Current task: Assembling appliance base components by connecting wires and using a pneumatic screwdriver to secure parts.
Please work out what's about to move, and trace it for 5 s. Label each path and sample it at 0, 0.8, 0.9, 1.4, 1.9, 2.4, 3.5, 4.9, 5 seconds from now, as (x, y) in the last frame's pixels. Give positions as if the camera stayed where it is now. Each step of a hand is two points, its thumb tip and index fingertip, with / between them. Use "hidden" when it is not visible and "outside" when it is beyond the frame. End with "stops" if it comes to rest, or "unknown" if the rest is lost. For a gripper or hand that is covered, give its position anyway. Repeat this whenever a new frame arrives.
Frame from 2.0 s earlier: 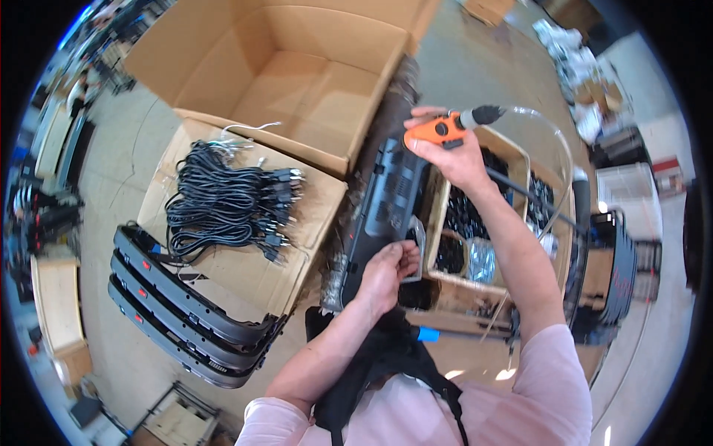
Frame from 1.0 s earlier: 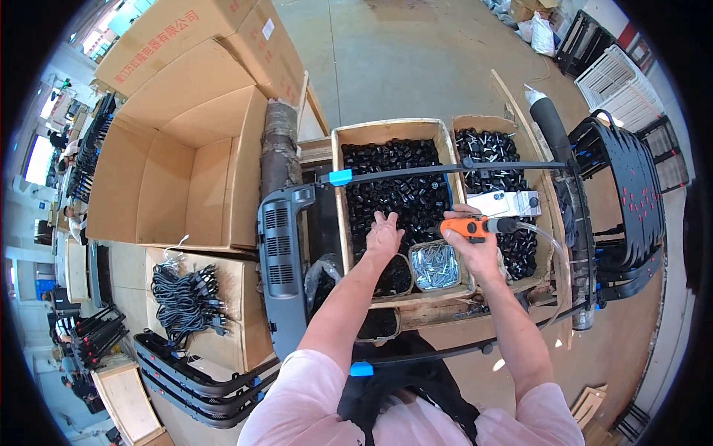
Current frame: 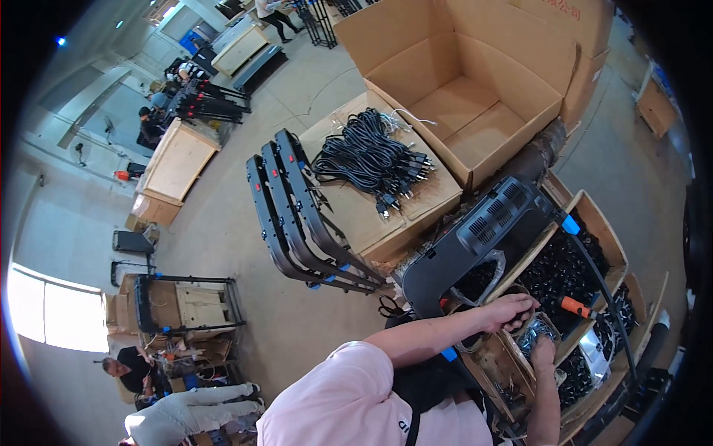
left hand: (530, 299)/(534, 307) (504, 321)/(506, 323) (502, 319)/(504, 321) (485, 314)/(494, 315) (485, 311)/(489, 319) (444, 294)/(450, 296) (447, 276)/(455, 280) (466, 269)/(476, 278) (473, 271)/(481, 279)
right hand: (533, 344)/(538, 340) (542, 342)/(545, 343) (541, 334)/(543, 335) (499, 322)/(503, 318) (482, 320)/(487, 308) (457, 282)/(465, 268) (452, 253)/(455, 247) (494, 203)/(499, 192) (496, 202)/(503, 194)

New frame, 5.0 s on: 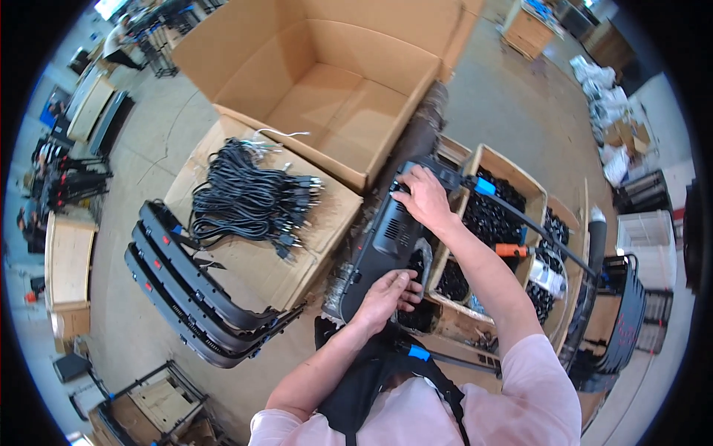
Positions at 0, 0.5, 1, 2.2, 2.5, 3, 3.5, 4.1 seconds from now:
orange pneumatic screwdriver: (511, 251) (511, 251) (511, 251) (504, 240) (513, 248) (517, 259) (485, 236) (442, 181)
handful of small black screws: hidden hidden hidden (452, 284) (456, 284) (437, 253) (420, 239) (426, 250)
left hand: (405, 275)/(414, 276) (435, 280)/(439, 284) (450, 263)/(450, 269) (456, 269)/(459, 273) (462, 272)/(465, 273) (436, 233)/(444, 237) (419, 217)/(429, 218) (423, 226)/(431, 234)
right hand: (400, 195)/(405, 184) (453, 289)/(452, 288) (456, 287)/(455, 283) (479, 240)/(490, 231) (492, 247)/(501, 236) (497, 259)/(511, 236) (471, 239)/(486, 217) (431, 188)/(444, 166)

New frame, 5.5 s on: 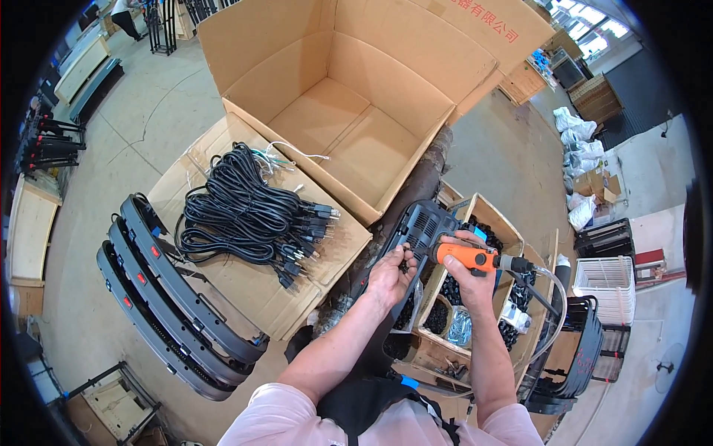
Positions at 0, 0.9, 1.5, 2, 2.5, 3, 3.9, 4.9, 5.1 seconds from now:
orange pneumatic screwdriver: (467, 256) (446, 238) (453, 263) (447, 324) (427, 328) (408, 318) (428, 348) (417, 355) (414, 350)
handful of small black screws: (403, 264) (413, 294) (378, 317) (376, 320) (377, 339) (372, 342) (362, 347) stops
left hand: (397, 246)/(405, 247) (414, 276)/(424, 277) (380, 293)/(395, 297) (371, 299)/(387, 299) (372, 321)/(387, 320) (371, 335)/(382, 341) (359, 324)/(369, 330) (353, 321)/(368, 323) (352, 323)/(364, 320)
right hand: (446, 259)/(458, 234) (425, 240)/(435, 218) (433, 269)/(444, 241) (426, 331)/(439, 299) (405, 334)/(418, 305) (385, 322)/(391, 300) (409, 357)/(419, 325) (394, 362)/(405, 334) (393, 356)/(404, 328)

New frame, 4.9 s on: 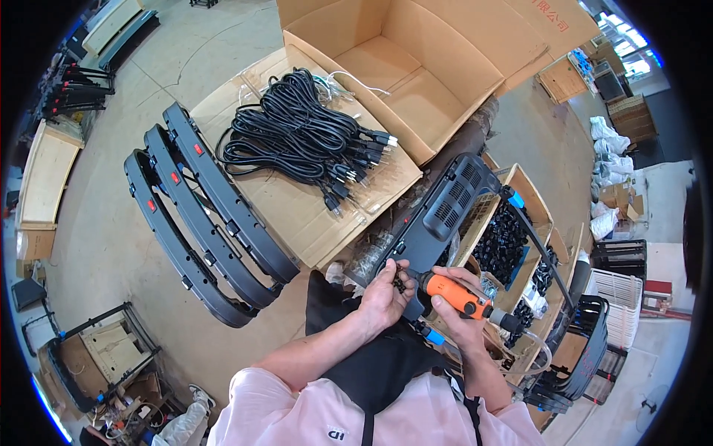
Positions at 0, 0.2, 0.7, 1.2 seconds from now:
orange pneumatic screwdriver: (459, 297) (455, 292) (448, 283) (433, 277)
left hand: (391, 261)/(405, 265) (389, 263)/(402, 262) (398, 264)/(407, 263) (400, 275)/(410, 276)
right hand: (435, 302)/(449, 272) (433, 296)/(448, 267) (426, 287)/(440, 259) (410, 281)/(415, 260)

